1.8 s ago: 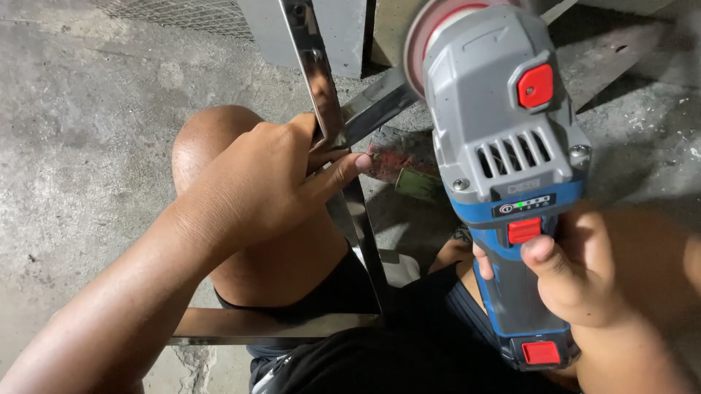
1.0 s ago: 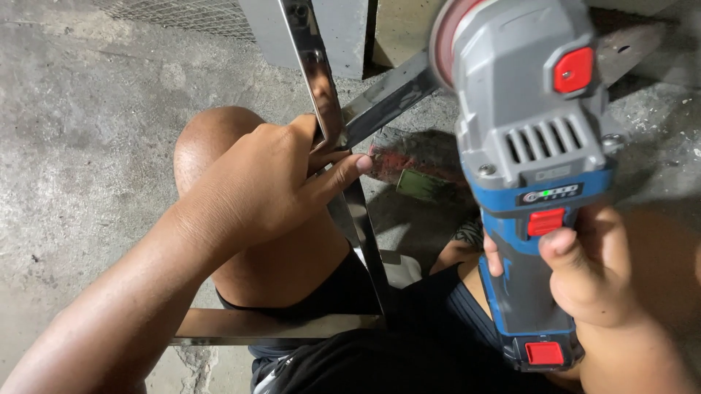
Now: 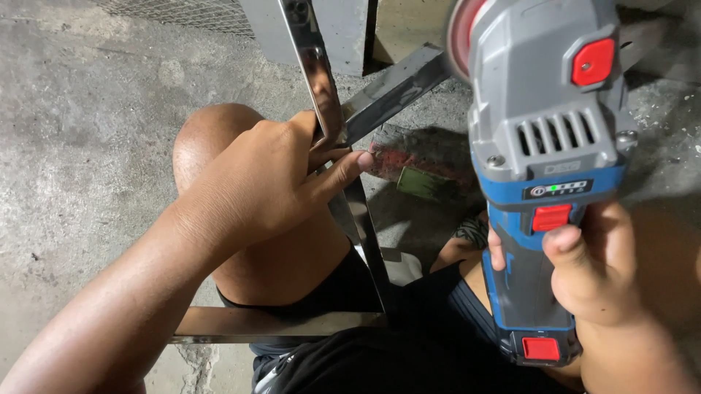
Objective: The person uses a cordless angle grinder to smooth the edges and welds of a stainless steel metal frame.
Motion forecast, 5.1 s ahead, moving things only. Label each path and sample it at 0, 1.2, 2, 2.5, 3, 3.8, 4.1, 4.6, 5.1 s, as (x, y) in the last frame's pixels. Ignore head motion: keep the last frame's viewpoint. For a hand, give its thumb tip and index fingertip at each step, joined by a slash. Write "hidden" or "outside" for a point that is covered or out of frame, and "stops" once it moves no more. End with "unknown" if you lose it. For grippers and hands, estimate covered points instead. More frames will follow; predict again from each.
blue and grey cordless angle grinder: (556, 159) (582, 159) (594, 153) (570, 158) (558, 154) (533, 157) (559, 147) (552, 156) (526, 170)
right hand: (552, 236)/(531, 177) (583, 221)/(548, 200) (607, 215)/(565, 163) (584, 221)/(542, 166) (574, 216)/(537, 165) (561, 219)/(521, 177) (585, 208)/(518, 186) (584, 217)/(510, 178) (565, 227)/(503, 189)

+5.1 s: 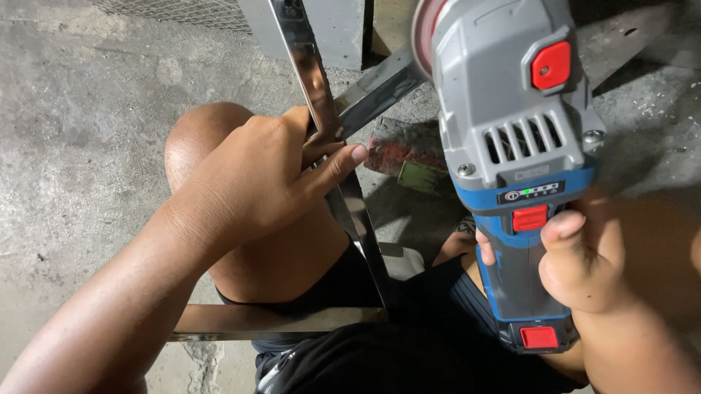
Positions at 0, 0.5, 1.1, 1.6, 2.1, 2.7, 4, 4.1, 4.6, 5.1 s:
blue and grey cordless angle grinder: (526, 163) (542, 154) (553, 145) (553, 148) (518, 177) (540, 163) (552, 155) (544, 159) (563, 144) (519, 172)
right hand: (565, 219)/(504, 183) (562, 208)/(516, 181) (564, 207)/(539, 155) (571, 201)/(533, 175) (560, 231)/(500, 191) (561, 224)/(529, 174) (571, 204)/(533, 175) (564, 213)/(529, 177) (581, 196)/(539, 163) (555, 225)/(509, 182)

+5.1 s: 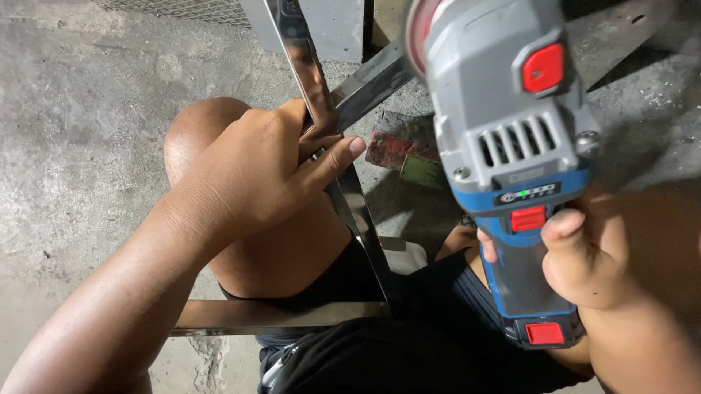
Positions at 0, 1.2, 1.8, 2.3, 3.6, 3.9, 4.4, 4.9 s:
blue and grey cordless angle grinder: (519, 166) (567, 125) (561, 137) (530, 161) (526, 156) (559, 135) (553, 143) (542, 153)
right hand: (556, 220)/(509, 176) (583, 185)/(536, 156) (576, 195)/(545, 153) (558, 218)/(516, 187) (558, 208)/(508, 182) (575, 192)/(535, 166) (583, 205)/(515, 154) (579, 210)/(502, 172)

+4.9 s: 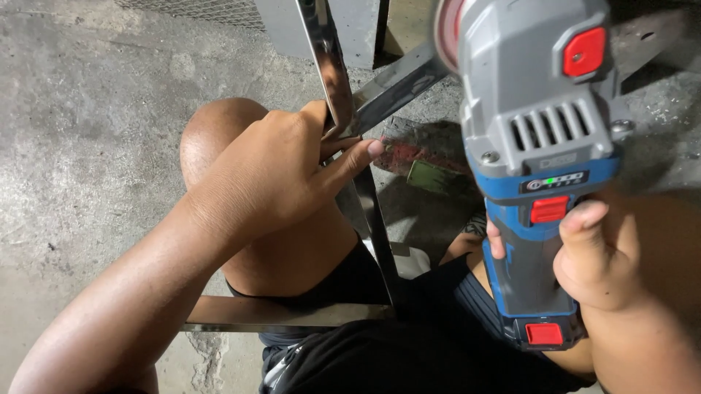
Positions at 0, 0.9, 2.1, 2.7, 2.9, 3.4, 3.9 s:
blue and grey cordless angle grinder: (552, 153) (569, 139) (627, 130) (608, 130) (624, 112) (652, 99) (607, 133)
left hand: (376, 144)/(337, 155) (374, 145)/(337, 151) (370, 154)/(328, 155) (369, 148)/(322, 157) (370, 149)/(322, 156) (373, 155)/(321, 162) (370, 153)/(317, 160)
right hand: (590, 209)/(511, 171) (579, 197)/(553, 157) outside/(591, 115) (644, 177)/(548, 161) (654, 163)/(561, 141) outside/(590, 120) (641, 180)/(575, 141)

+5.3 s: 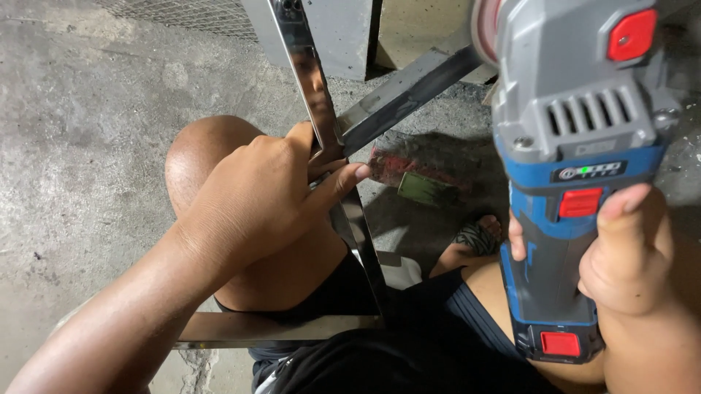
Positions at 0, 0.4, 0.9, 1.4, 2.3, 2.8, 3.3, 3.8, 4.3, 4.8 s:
blue and grey cordless angle grinder: (588, 141) (564, 149) (566, 142) (592, 125) (557, 158) (576, 146) (542, 163) (532, 170) (575, 145) (546, 163)
right hand: (618, 189)/(557, 156) (600, 198)/(543, 167) (597, 186)/(542, 152) (634, 172)/(537, 154) (586, 206)/(544, 162) (605, 190)/(546, 161) (590, 197)/(508, 183) (561, 210)/(515, 172) (602, 191)/(545, 155) (593, 201)/(517, 179)

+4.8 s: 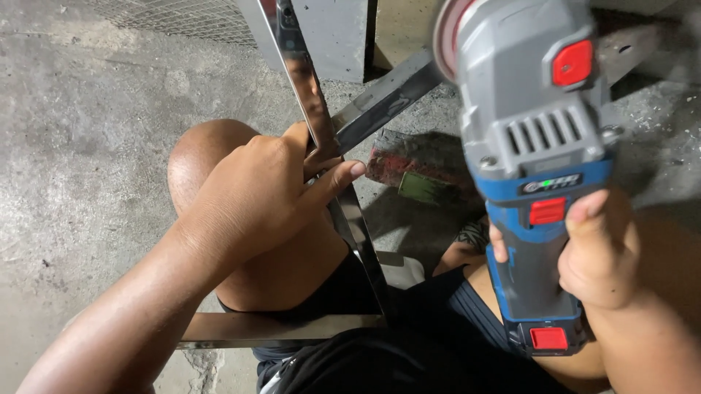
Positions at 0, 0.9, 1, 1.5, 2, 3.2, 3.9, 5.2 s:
blue and grey cordless angle grinder: (545, 156) (599, 160) (636, 151) (630, 145) (597, 144) (547, 159) (622, 153) (524, 184)
left hand: (356, 163)/(316, 169) (357, 168)/(310, 173) (355, 167)/(307, 175) (352, 167)/(304, 175) (353, 166)/(308, 173) (356, 163)/(302, 171) (359, 175)/(309, 180) (363, 169)/(305, 177)
right hand: (593, 194)/(517, 173) (640, 201)/(550, 156) (689, 198)/(604, 137) (662, 189)/(582, 139) (629, 191)/(560, 156) (592, 197)/(528, 184) (645, 210)/(556, 168) (554, 233)/(509, 216)

